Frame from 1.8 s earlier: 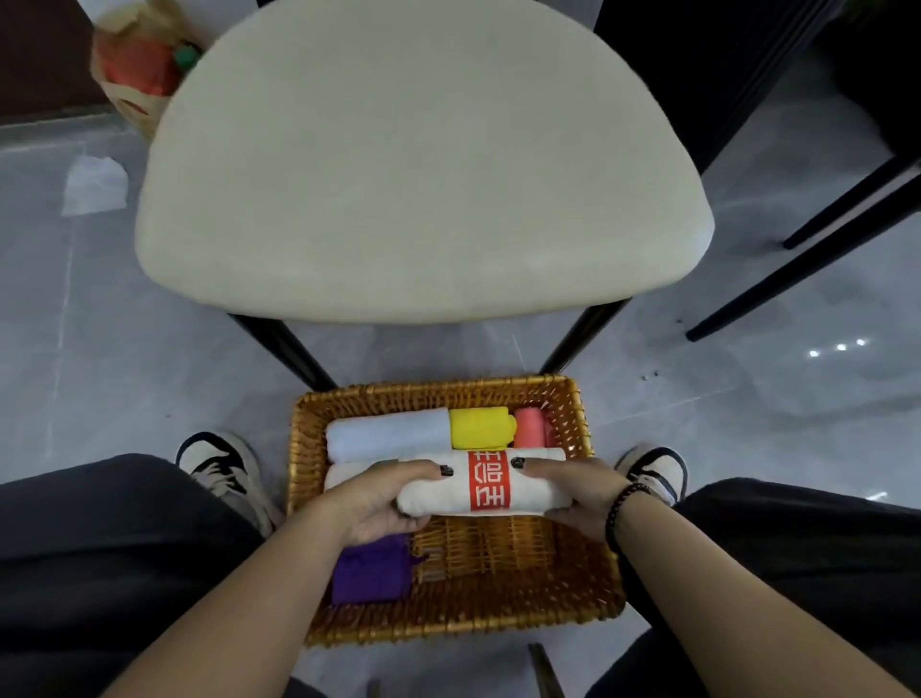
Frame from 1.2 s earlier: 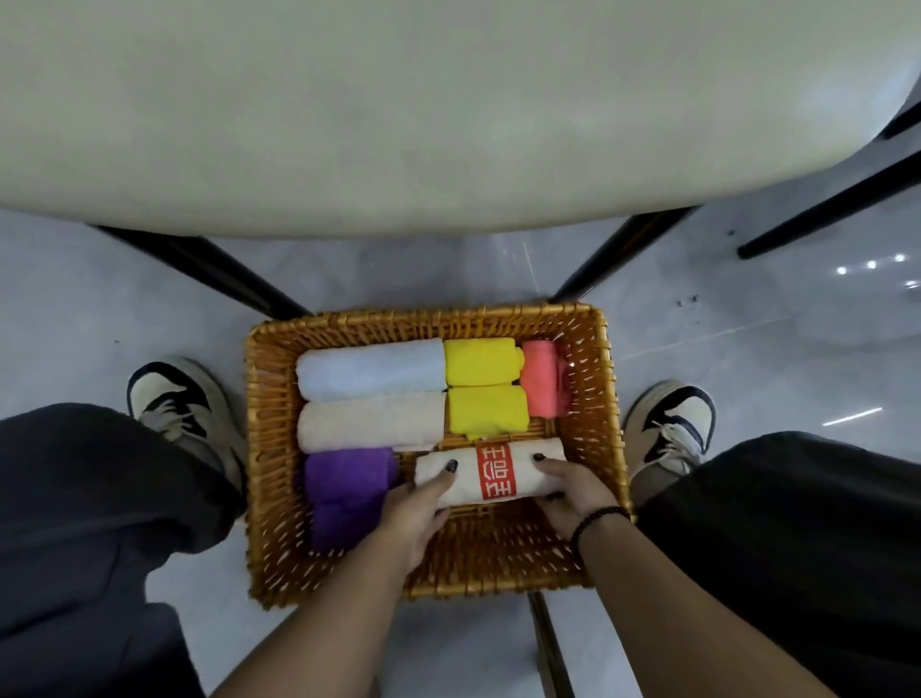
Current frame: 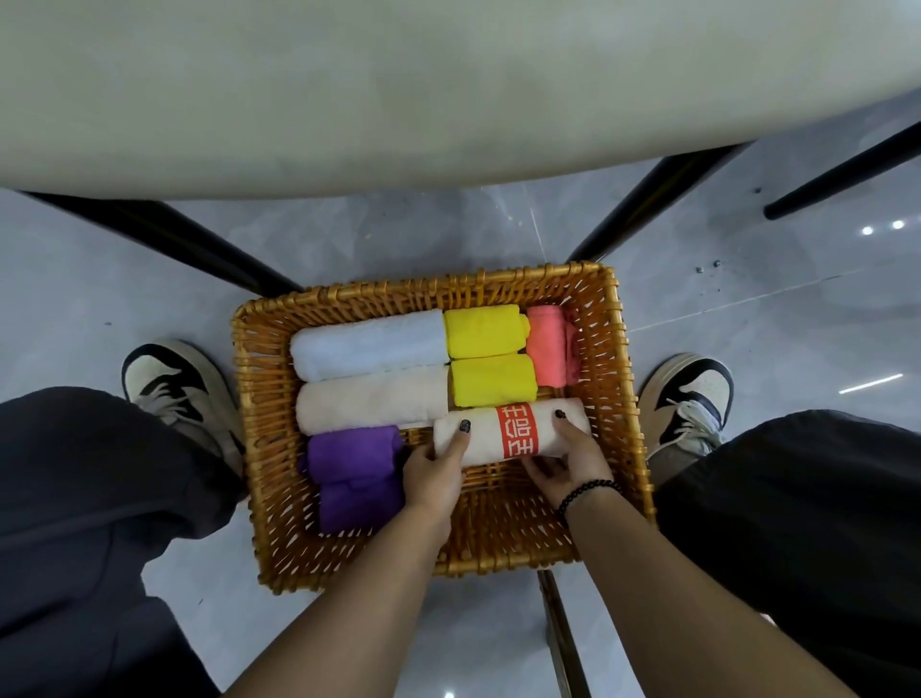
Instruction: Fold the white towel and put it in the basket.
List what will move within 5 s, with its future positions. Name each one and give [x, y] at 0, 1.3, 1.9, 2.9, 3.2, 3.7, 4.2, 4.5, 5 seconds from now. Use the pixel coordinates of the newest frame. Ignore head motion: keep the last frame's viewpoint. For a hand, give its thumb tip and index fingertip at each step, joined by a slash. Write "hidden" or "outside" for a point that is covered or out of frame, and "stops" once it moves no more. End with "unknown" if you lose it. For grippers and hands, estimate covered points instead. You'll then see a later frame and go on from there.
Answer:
white rolled towel with red print: [511, 432] [494, 441] [450, 453] [436, 452] [397, 454] [379, 461] [382, 456] [387, 451] [381, 460]
purple rolled towel: [354, 453] [370, 463] [377, 512] [380, 524] [375, 526] [380, 528] [375, 501] [376, 479] [429, 476]
purple rolled towel: [360, 504] [360, 504] [358, 548] [369, 548] [355, 556] [362, 559] [370, 526] [360, 526] [369, 526]
left hand: [465, 427]/[459, 441] [367, 474]/[367, 444] [365, 565]/[370, 511] [375, 557]/[385, 500] [371, 562]/[369, 509] [372, 569]/[375, 511] [385, 531]/[378, 477] [393, 511]/[385, 464] [442, 498]/[436, 462]
right hand: [543, 417]/[544, 423] [524, 425]/[525, 428] [483, 433]/[491, 439] [476, 434]/[471, 438] [428, 436]/[428, 439] [412, 444]/[422, 450] [416, 462]/[440, 442] [432, 454]/[453, 450] [415, 435]/[423, 441]

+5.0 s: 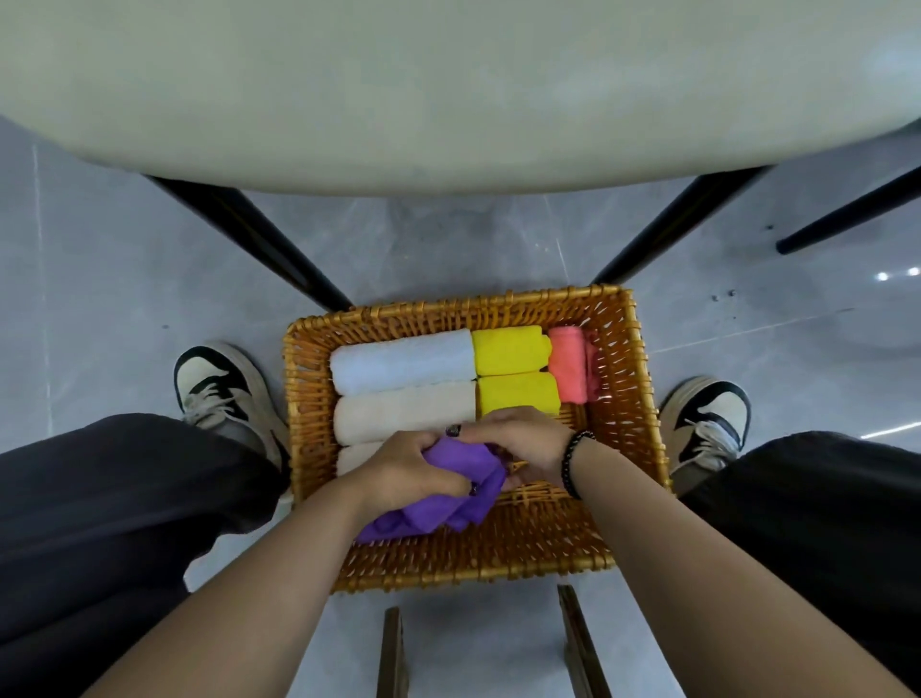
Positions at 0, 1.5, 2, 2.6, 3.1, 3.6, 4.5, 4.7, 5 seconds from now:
white rolled towel with red print: [363, 458] [363, 458] [363, 458] [363, 458] [363, 458] [363, 458] [550, 496] [663, 496] [908, 523]
wicker basket: [475, 439] [475, 439] [475, 439] [475, 439] [475, 439] [476, 442] [700, 454] [821, 469] outside
purple rolled towel: [463, 472] [482, 507] [478, 505] [476, 504] [472, 518] [472, 518] [669, 562] [788, 574] outside
purple rolled towel: [403, 520] [386, 515] [389, 514] [389, 514] [389, 514] [389, 514] [501, 534] [593, 545] [787, 585]
left hand: [474, 494]/[469, 461] [431, 497]/[433, 492] [453, 500]/[451, 432] [452, 508]/[451, 434] [366, 421]/[342, 354] [318, 444]/[291, 416] [402, 374]/[395, 371] [489, 376]/[483, 368] [720, 400]/[688, 369]
right hand: [452, 433]/[458, 440] [493, 505]/[505, 475] [493, 509]/[503, 488] [497, 497]/[503, 477] [570, 393]/[580, 346] [638, 428]/[650, 407] outside outside outside

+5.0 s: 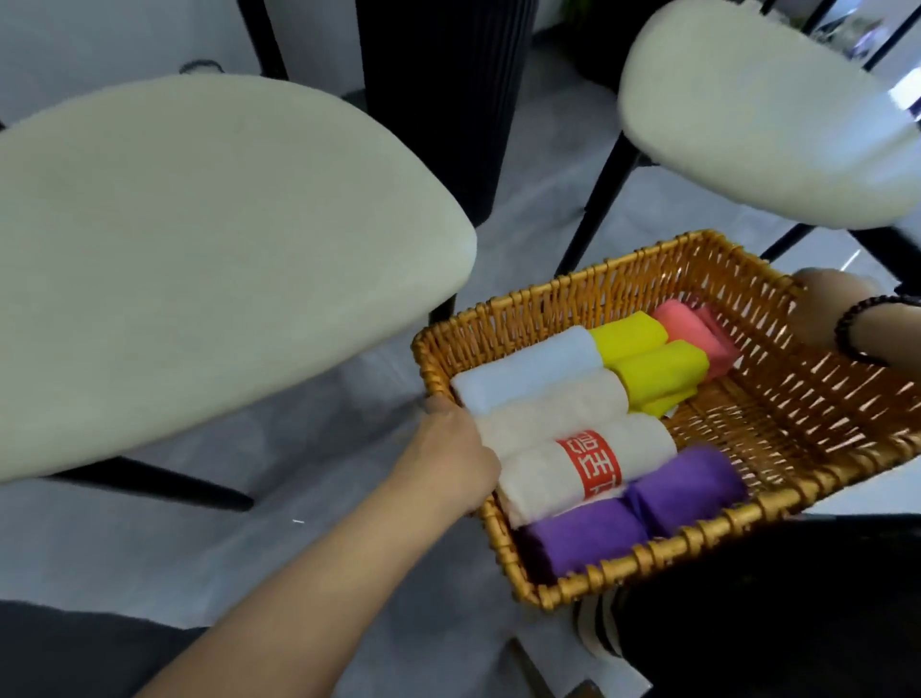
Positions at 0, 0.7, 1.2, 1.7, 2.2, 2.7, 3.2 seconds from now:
white rolled towel with red print: [584, 465] [761, 320] [299, 153] outside outside outside outside
wicker basket: [662, 417] [877, 302] [504, 157] [195, 153] [164, 163] [159, 176] [159, 176]
purple rolled towel: [686, 489] outside [594, 163] hidden hidden hidden [187, 239]
purple rolled towel: [584, 537] [725, 393] hidden hidden hidden hidden outside
left hand: [479, 443]/[464, 430] [619, 176]/[581, 159] outside outside outside outside [52, 257]/[37, 91]
right hand: [783, 300]/[797, 297] outside outside outside outside outside [229, 119]/[194, 84]

